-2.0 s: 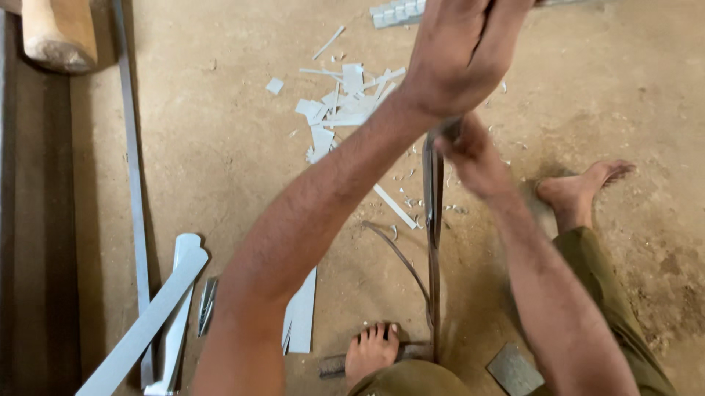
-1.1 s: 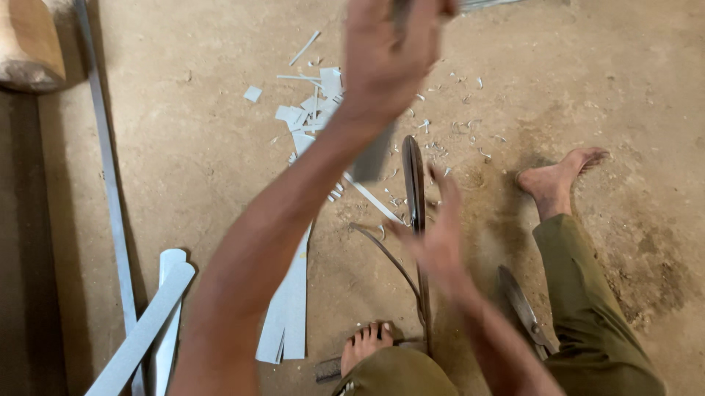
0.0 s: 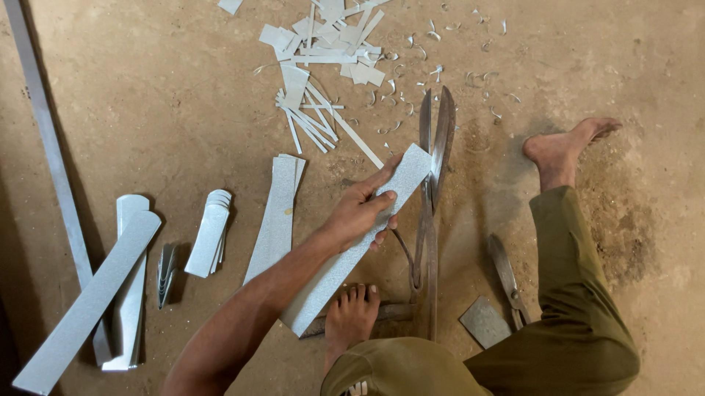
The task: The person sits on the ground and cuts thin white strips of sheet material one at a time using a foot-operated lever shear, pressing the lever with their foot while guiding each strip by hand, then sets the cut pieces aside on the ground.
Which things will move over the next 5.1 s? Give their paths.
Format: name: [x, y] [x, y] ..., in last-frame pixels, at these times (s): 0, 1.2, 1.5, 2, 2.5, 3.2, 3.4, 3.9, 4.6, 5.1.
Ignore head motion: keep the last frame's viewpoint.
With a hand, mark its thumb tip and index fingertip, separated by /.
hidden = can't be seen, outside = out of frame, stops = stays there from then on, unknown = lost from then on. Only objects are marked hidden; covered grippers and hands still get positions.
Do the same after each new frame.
large metal lever shears: [430, 215] [419, 209] [421, 209] [418, 207] [417, 206] [410, 214] [410, 213] [406, 219] [403, 212] [416, 176]
long sheet metal strip: [358, 240] [353, 215] [356, 192] [339, 196] [331, 177] [331, 153] [326, 126] [335, 109] [346, 93] [233, 155]
left hand: [393, 197]/[398, 159] [385, 187]/[398, 153] [380, 191]/[392, 142] [375, 170]/[375, 167] [378, 160]/[377, 158] [375, 148]/[376, 144] [376, 138]/[373, 139] [387, 139]/[382, 136] [391, 133]/[386, 130] [303, 136]/[306, 123]
right hand: [549, 119]/[594, 119] [562, 127]/[594, 129] [563, 125]/[591, 129] [566, 123]/[592, 126] [567, 125]/[587, 128] [561, 135]/[574, 137] [480, 232]/[487, 228] [393, 349]/[389, 347] [393, 345]/[390, 346] [404, 297]/[398, 297]

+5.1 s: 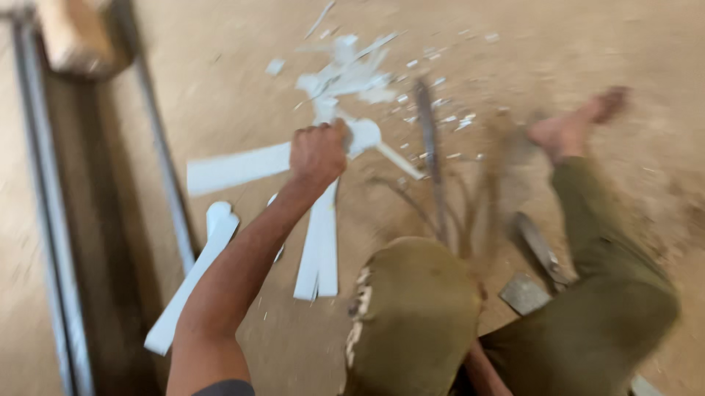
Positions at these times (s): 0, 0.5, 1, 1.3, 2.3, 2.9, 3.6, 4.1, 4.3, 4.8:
large metal lever shears: [434, 171] [442, 193] [442, 187] [441, 184] [444, 186] [440, 184] [430, 178] stops
long sheet metal strip: [284, 158] [173, 294] [181, 279] [185, 274] [268, 365] [284, 271] stops
round-ended sheet metal strip: [218, 215] [218, 215] [212, 232] hidden hidden hidden hidden hidden hidden hidden
stack of rectangular metal strips: [321, 225] [321, 225] [321, 225] [321, 225] [321, 225] [317, 229] [328, 224] [367, 161] [384, 150] [385, 112]
left hand: [334, 146]/[336, 136] [218, 257]/[199, 269] [235, 251]/[200, 237] [232, 251]/[206, 243] [289, 328]/[264, 325] [334, 233]/[307, 222] [337, 219]/[324, 195] [378, 175]/[359, 136] [394, 167]/[376, 127] [414, 137]/[366, 92]
right hand: [440, 280]/[435, 280] [400, 267]/[393, 267] [403, 263]/[396, 268] [402, 258]/[395, 266] [400, 259]/[393, 266] [461, 268]/[474, 262] [367, 270]/[366, 252] [386, 251]/[385, 212] [400, 247]/[401, 206] [403, 209]/[405, 190]

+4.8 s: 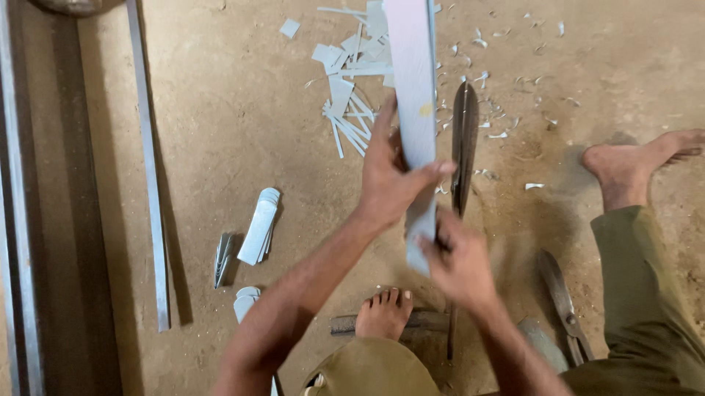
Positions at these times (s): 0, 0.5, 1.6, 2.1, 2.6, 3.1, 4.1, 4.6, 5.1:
large metal lever shears: [458, 215] [458, 215] [458, 215] [462, 232] [461, 236] [459, 227] [456, 229] [455, 233] [460, 229]
stack of rectangular metal strips: [416, 121] [490, 63] [407, 39] [361, 157] [360, 158] [365, 157] [366, 170] [366, 168] [365, 176]
right hand: [416, 239]/[422, 215] [456, 102]/[480, 52] [434, 251]/[480, 221] [426, 360]/[438, 349] [439, 356]/[449, 337] [571, 171]/[618, 159] [606, 143]/[666, 130] [442, 340]/[473, 315] [439, 330]/[449, 315]

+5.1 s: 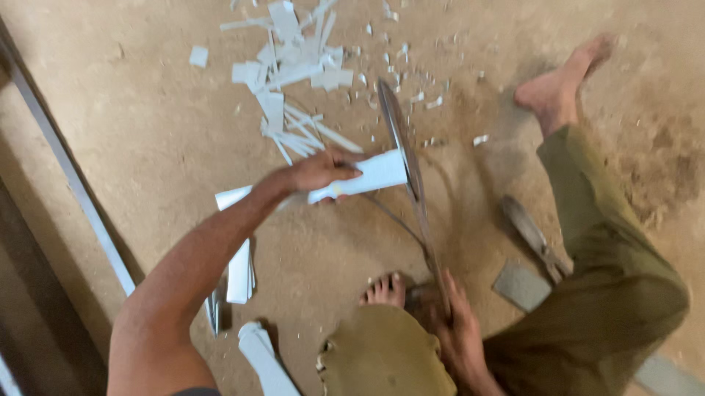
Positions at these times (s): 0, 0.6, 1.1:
large metal lever shears: [419, 204] [407, 190] [407, 190]
stack of rectangular metal strips: [314, 185] [352, 113] outside
left hand: [357, 172]/[380, 148] [339, 112]/[299, 51] outside
right hand: [431, 297]/[436, 281] [372, 231]/[375, 195] [377, 60]/[383, 27]

